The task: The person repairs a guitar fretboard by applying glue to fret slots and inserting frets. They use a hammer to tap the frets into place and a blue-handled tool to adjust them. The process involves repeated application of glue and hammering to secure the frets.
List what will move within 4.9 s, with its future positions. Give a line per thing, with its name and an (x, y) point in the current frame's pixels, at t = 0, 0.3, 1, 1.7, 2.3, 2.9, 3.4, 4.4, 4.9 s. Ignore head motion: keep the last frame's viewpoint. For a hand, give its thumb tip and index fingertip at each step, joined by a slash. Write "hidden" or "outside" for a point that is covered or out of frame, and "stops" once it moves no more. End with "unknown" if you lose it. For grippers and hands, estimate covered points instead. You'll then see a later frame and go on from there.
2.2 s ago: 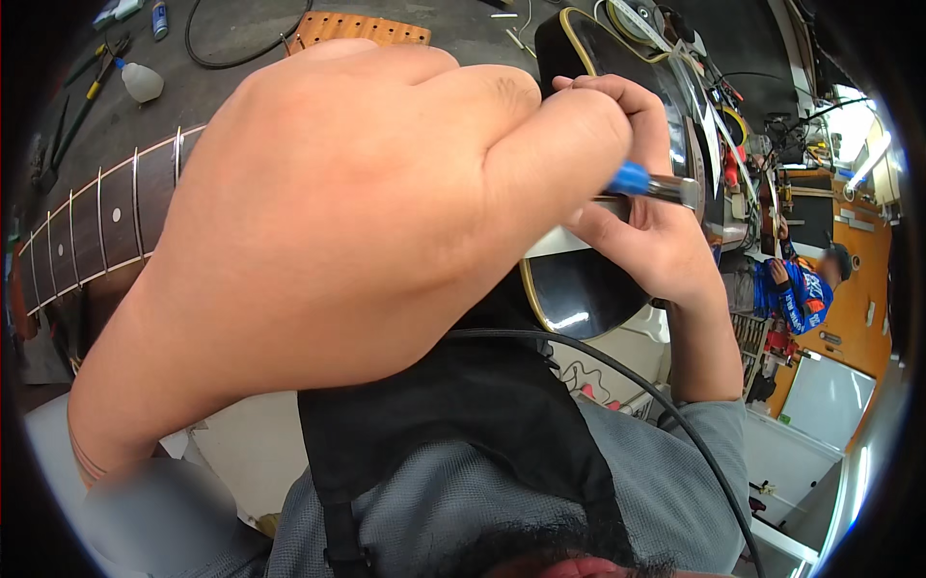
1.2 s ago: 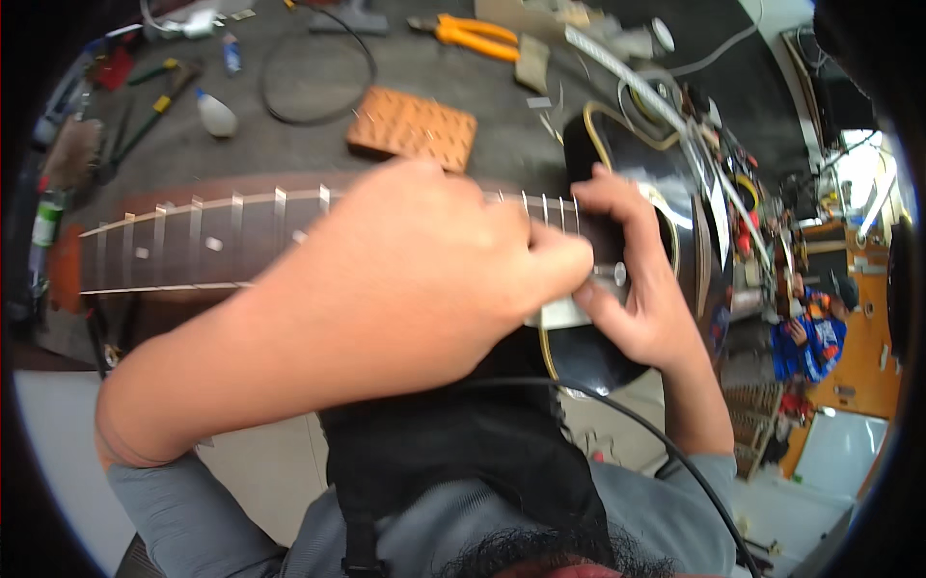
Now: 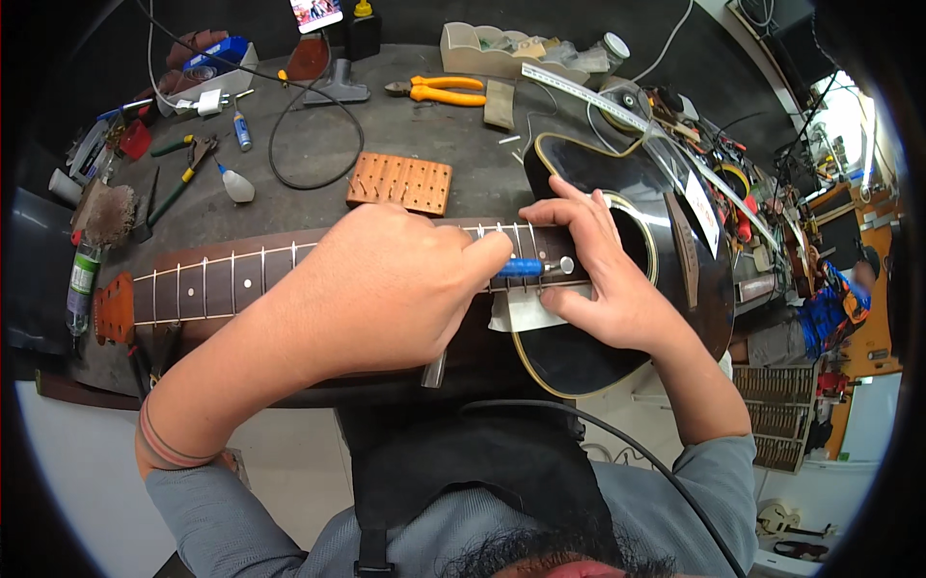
small blue-handled hammer: (521, 267) (520, 258) (523, 249) (527, 247) (520, 247) (519, 253) (553, 213) (518, 214) (559, 223)
left hand: (456, 286)/(453, 271) (462, 278)/(462, 257) (462, 273)/(482, 246) (463, 268)/(484, 243) (452, 259)/(481, 234) (451, 263)/(479, 243) (455, 252)/(481, 226) (456, 236)/(473, 209) (456, 254)/(494, 225)
right hand: (554, 294)/(538, 221) (558, 292)/(540, 218) (551, 290)/(537, 216) (552, 289)/(538, 218) (551, 292)/(538, 217) (552, 294)/(538, 217) (554, 292)/(545, 203) (553, 292)/(543, 213) (555, 293)/(539, 209)

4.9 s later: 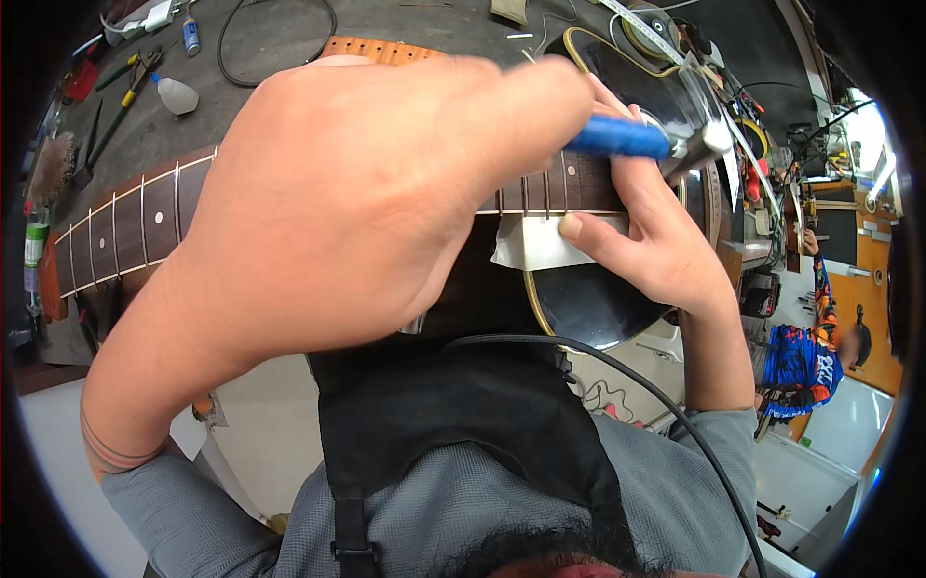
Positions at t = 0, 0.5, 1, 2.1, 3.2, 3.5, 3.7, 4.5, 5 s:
small blue-handled hammer: (615, 137) (557, 168) (599, 188) (548, 133) (463, 167) (493, 155) (535, 107) (588, 304) (616, 353)
left hand: (453, 163)/(515, 126) (440, 181)/(508, 144) (449, 201)/(509, 162) (474, 146)/(509, 112) (404, 198)/(401, 175) (430, 177)/(422, 161) (474, 144)/(460, 121) (465, 286)/(494, 244) (559, 346)/(538, 335)
right hand: (575, 226)/(563, 117) (576, 229)/(562, 118) (582, 231)/(563, 119) (572, 222)/(577, 93) (537, 257)/(538, 115) (549, 245)/(538, 120) (545, 220)/(534, 114) (565, 120)/(552, 113) (569, 123)/(569, 122)

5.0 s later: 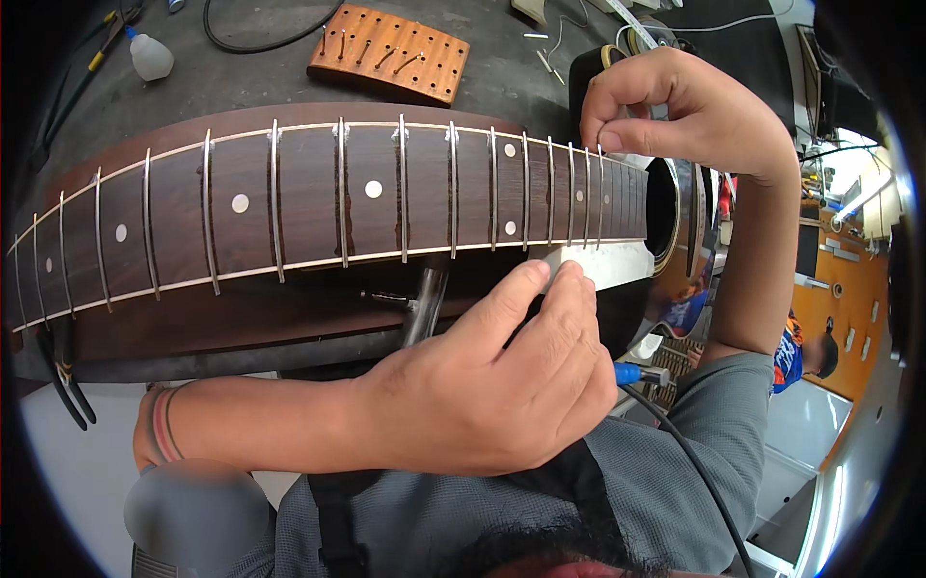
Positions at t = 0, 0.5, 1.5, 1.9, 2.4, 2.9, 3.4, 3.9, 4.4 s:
small blue-handled hammer: (628, 373) (626, 365) (623, 368) (664, 357) (203, 404) (141, 305) (142, 317) stops
left hand: (576, 367)/(557, 356) (582, 360)/(558, 350) (578, 360)/(558, 349) (557, 365)/(585, 322) (185, 398)/(151, 357) (144, 324)/(127, 311) unknown
right hand: (602, 147)/(595, 142) (600, 153)/(609, 148) (599, 151)/(604, 143) (630, 194)/(619, 138) (570, 229)/(584, 146) (608, 153)/(588, 135) (595, 133)/(585, 128) (588, 143)/(569, 139) (574, 139)/(553, 134)

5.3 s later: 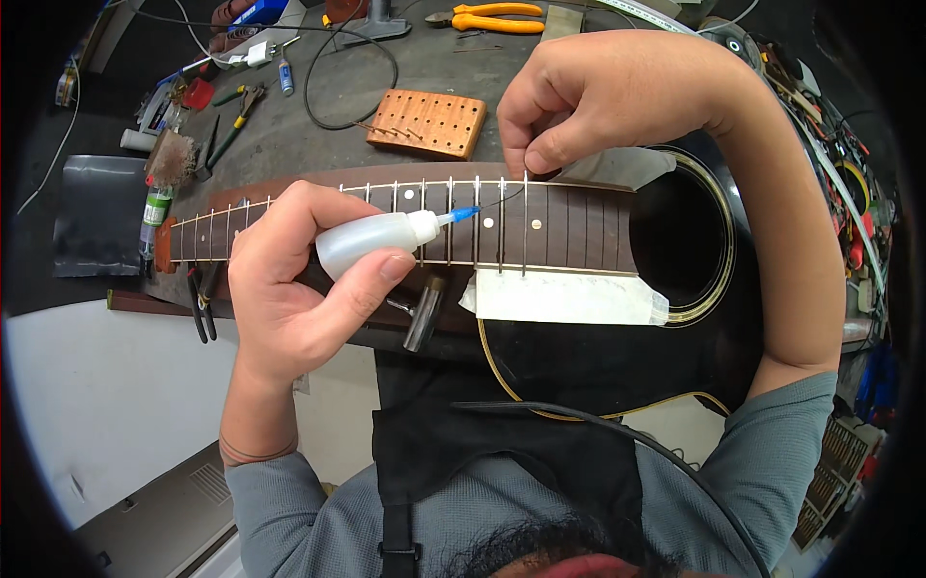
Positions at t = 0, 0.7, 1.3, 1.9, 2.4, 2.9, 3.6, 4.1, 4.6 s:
translucent glue bottle with blue nozzle: (376, 241) (378, 243) (378, 241) (377, 249) (366, 260) (390, 253) (389, 264) (349, 264) (274, 153)
left hand: (398, 256)/(367, 227) (402, 259)/(373, 233) (399, 260)/(366, 230) (399, 271)/(363, 239) (388, 279)/(360, 250) (410, 260)/(382, 244) (413, 278)/(374, 254) (342, 270)/(322, 243) (223, 165)/(267, 138)
right hand: (533, 171)/(532, 174) (535, 169)/(532, 165) (532, 163)/(537, 153) (543, 170)/(544, 162) (540, 172)/(540, 164) (544, 172)/(540, 163) (546, 172)/(541, 163) (546, 171)/(543, 164) (552, 172)/(538, 173)

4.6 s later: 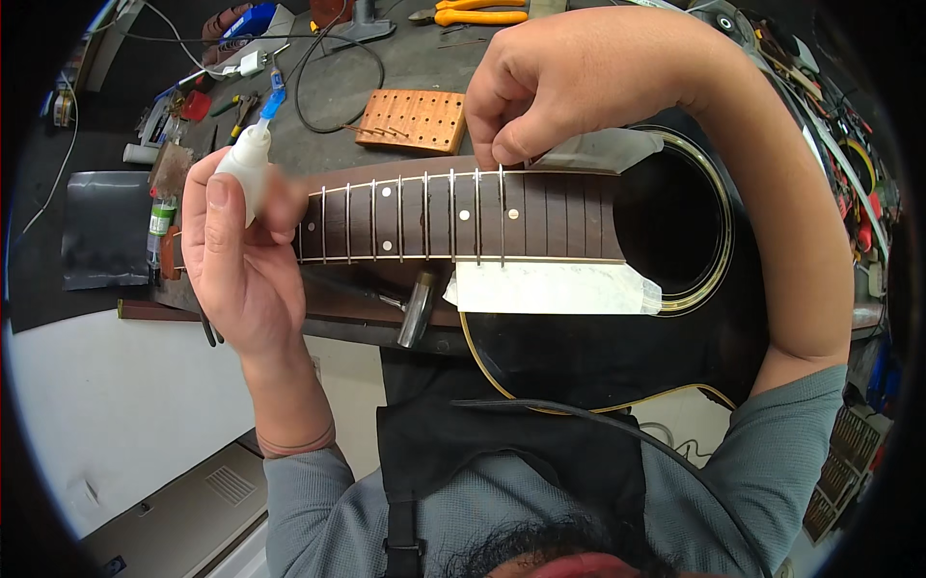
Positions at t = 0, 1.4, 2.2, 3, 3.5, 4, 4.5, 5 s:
translucent glue bottle with blue nozzle: (246, 168) (212, 147) (204, 153) (219, 136) (204, 151) (203, 153) (212, 146) (212, 147)
left hand: (207, 181)/(248, 151) (176, 169)/(221, 122) (182, 177)/(222, 134) (196, 153)/(218, 82) (209, 166)/(238, 108) (207, 159)/(241, 125) stops
right hand: (520, 161)/(513, 163) (527, 170)/(515, 163) (485, 176)/(478, 163) (468, 169)/(444, 164) (458, 168)/(440, 162) (471, 170)/(445, 162) (480, 165)/(454, 162) (478, 164)/(453, 164)

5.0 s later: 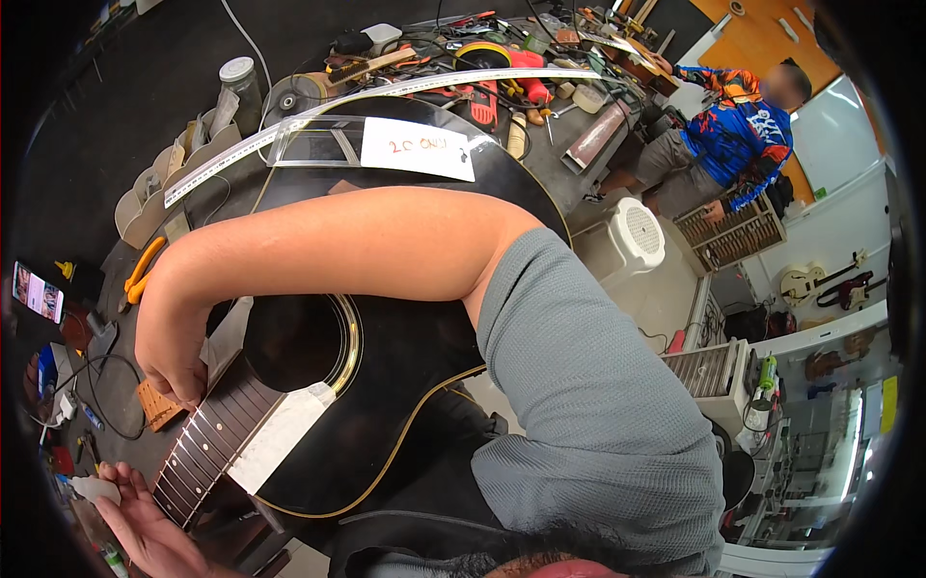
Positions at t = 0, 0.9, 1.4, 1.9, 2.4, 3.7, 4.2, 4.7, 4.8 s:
right hand: (199, 403)/(199, 407) (199, 409)/(199, 410) (200, 407)/(202, 407) (199, 407)/(202, 407) (200, 406)/(202, 406) (203, 405)/(206, 405) (200, 410)/(204, 397) (204, 393)/(210, 383) (205, 391)/(212, 383)

